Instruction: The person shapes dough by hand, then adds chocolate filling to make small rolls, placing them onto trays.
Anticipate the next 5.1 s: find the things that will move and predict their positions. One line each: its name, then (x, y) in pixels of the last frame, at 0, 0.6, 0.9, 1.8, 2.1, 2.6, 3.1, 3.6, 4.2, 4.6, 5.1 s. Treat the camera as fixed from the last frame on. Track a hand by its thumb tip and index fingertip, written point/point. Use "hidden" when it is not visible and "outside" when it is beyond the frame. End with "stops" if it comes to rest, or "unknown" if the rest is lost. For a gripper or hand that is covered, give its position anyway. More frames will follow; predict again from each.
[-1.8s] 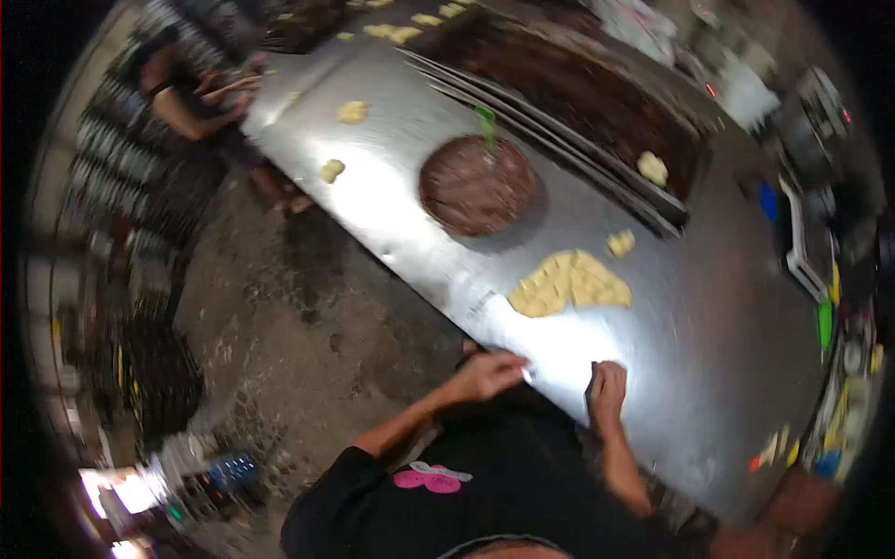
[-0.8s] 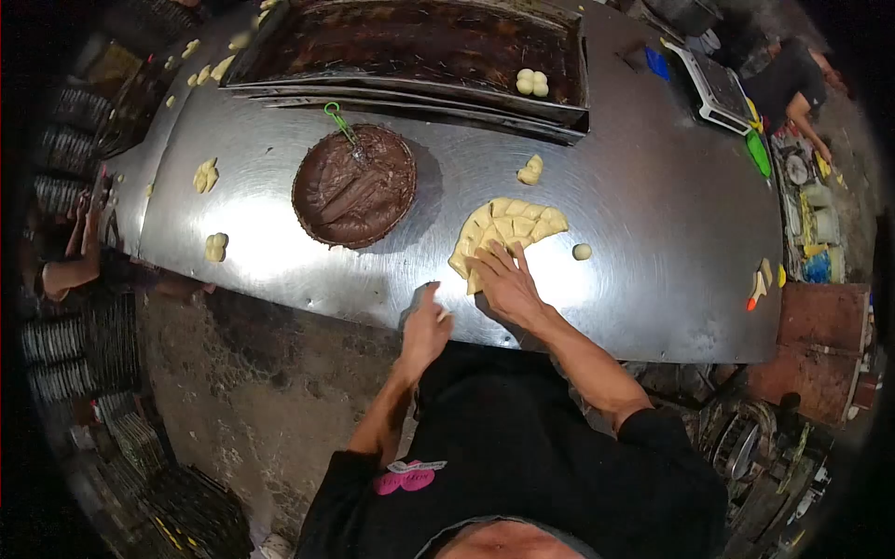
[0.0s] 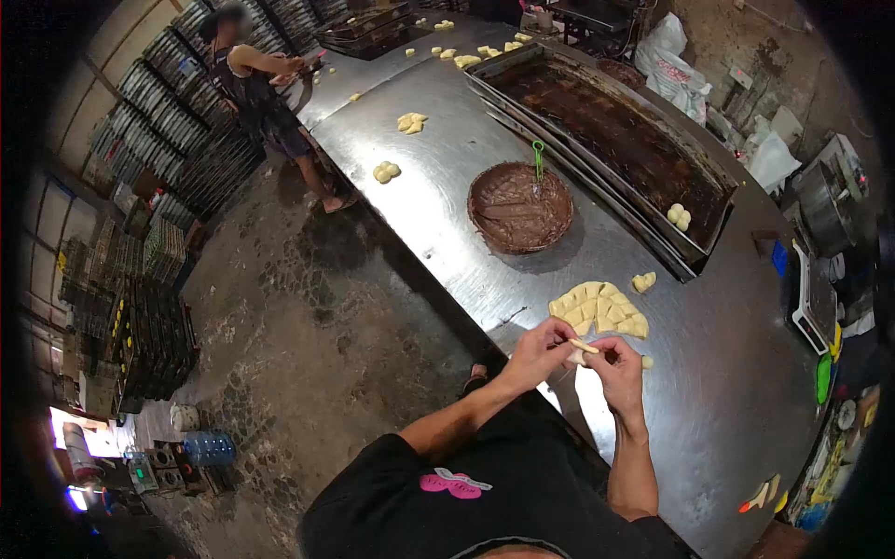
small dough piece: (582, 349) (556, 288) (553, 288) (542, 287) (580, 325) (543, 311) (551, 299) (635, 405) (641, 395) (644, 388) (649, 380)
small dough piece: hidden hidden hidden hidden hidden hidden hidden (570, 326) (560, 393) (569, 373) (580, 347)
left hand: (573, 346)/(574, 334) (528, 321)/(532, 298) (470, 295)/(475, 284) (523, 272)/(529, 270) (563, 321)/(568, 316) (539, 300)/(546, 293) (550, 289)/(562, 286) (558, 346)/(570, 334) (563, 383)/(566, 383) (636, 361)/(645, 350) (586, 352)/(590, 344)
right hand: (589, 354)/(592, 345) (545, 287)/(563, 266) (529, 229)/(517, 208) (554, 287)/(540, 265) (590, 332)/(596, 302) (553, 307)/(554, 292) (560, 289)/(564, 283) (627, 428)/(629, 424) (631, 418)/(631, 417) (634, 430)/(640, 423) (647, 380)/(669, 366)

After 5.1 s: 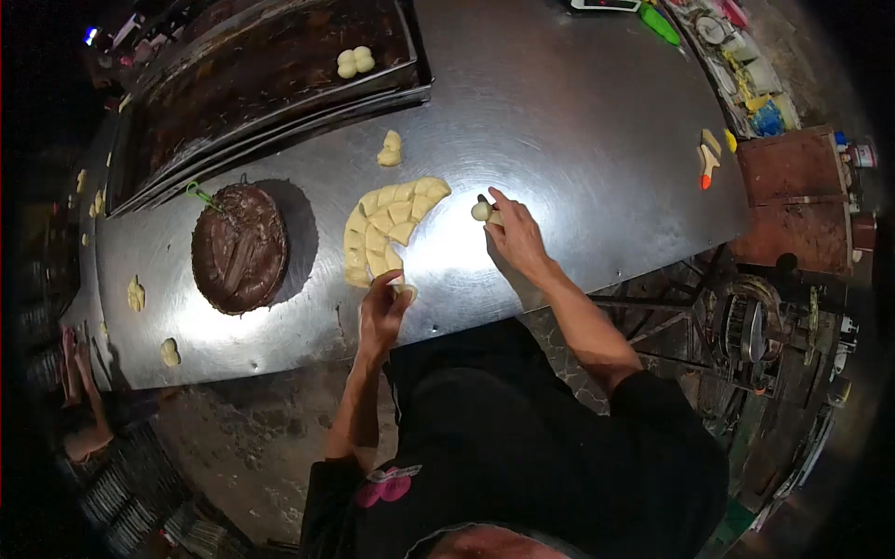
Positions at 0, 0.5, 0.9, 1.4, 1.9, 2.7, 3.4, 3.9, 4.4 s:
small dough piece: (403, 291) (441, 270) (430, 284) (335, 281) (261, 278) (305, 307) (401, 298) (543, 252) hidden
small dough piece: hidden hidden hidden hidden hidden hidden (386, 256) (386, 256) (476, 308)
left hand: (410, 292)/(407, 274) (441, 275)/(433, 265) (417, 288)/(410, 279) (350, 312)/(327, 294) (267, 364)/(261, 350) (284, 333)/(288, 325) (404, 307)/(399, 293) (407, 273)/(397, 252) (466, 290)/(466, 291)
right hand: (494, 226)/(498, 192) (457, 261)/(454, 245) (438, 285)/(431, 273) (329, 279)/(321, 253) (262, 275)/(247, 280) (306, 299)/(288, 295) (415, 308)/(406, 297) (554, 280)/(545, 271) (535, 213)/(537, 211)

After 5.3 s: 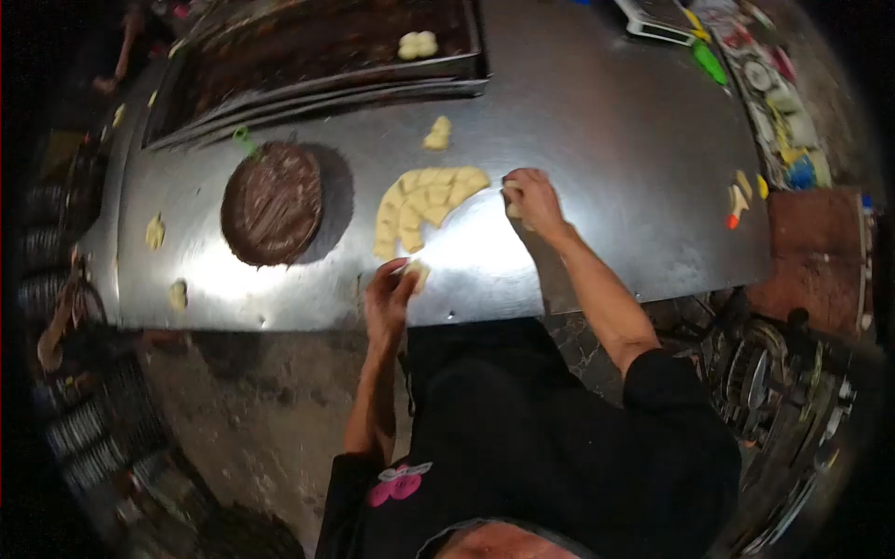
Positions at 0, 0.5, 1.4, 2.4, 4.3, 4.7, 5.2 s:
small dough piece: (417, 274) (484, 264) (347, 218) (304, 263) (564, 255) stops
small dough piece: hidden hidden hidden hidden (429, 210) (454, 261) (459, 264)
left hand: (412, 274)/(410, 264) (468, 255)/(466, 246) (368, 272)/(358, 251) (300, 285)/(302, 266) (429, 224)/(431, 209) (438, 256)/(443, 246) (435, 274)/(434, 261)
right hand: (507, 190)/(510, 180) (499, 260)/(496, 254) (338, 219)/(340, 196) (303, 262)/(284, 261) (572, 287)/(567, 272) (587, 274)/(587, 270) (594, 246)/(595, 245)

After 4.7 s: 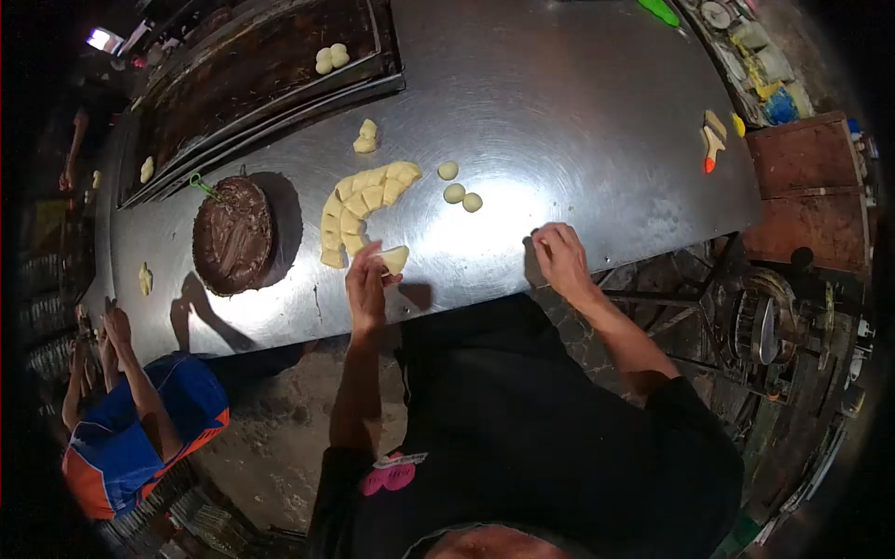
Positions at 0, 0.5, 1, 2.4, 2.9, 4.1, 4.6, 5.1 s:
small dough piece: (447, 170) (447, 170) (447, 170) (447, 170) (459, 189) stops
small dough piece: (512, 232) (512, 232) (512, 232) (512, 232) (479, 195) (504, 202) (464, 256) (445, 241)
small dough piece: (393, 259) (398, 261) (398, 261) (398, 261) (398, 261) (404, 263) (370, 259) (362, 261)
left hand: (375, 256)/(381, 246) (375, 274)/(373, 262) (394, 224)/(396, 213) (453, 184)/(461, 166) (450, 193)/(465, 163) (403, 263)/(397, 258) (377, 265)/(367, 252) (353, 143)/(346, 142)
right hand: (536, 247)/(536, 243) (542, 216)/(543, 216) (518, 212)/(520, 205) (500, 192)/(501, 174) (481, 199)/(487, 173) (516, 188)/(500, 185) (452, 251)/(449, 248) (423, 248)/(423, 240)

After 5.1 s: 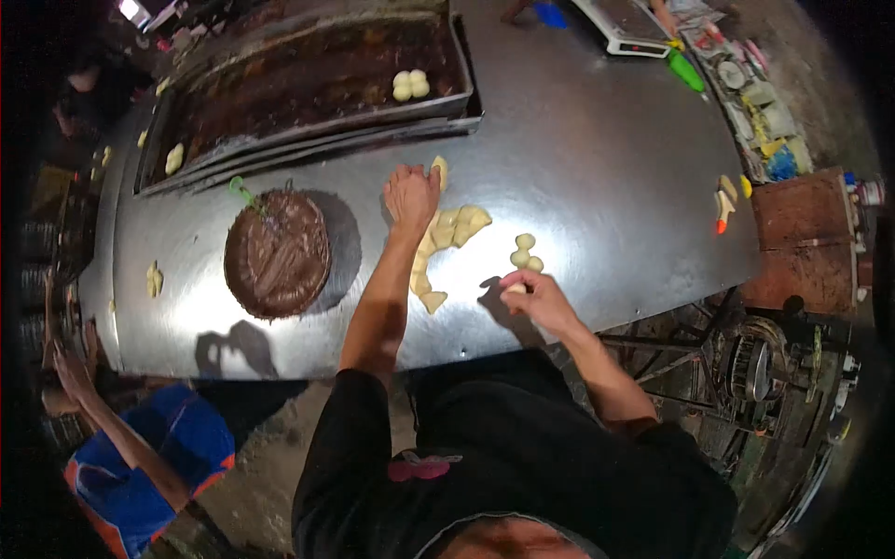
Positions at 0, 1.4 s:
small dough piece: (515, 289) (490, 218)
dough scrap: (435, 182) (461, 218)
left hand: (430, 180)/(421, 177) (477, 223)/(473, 212)
right hand: (505, 296)/(503, 289) (488, 223)/(480, 208)

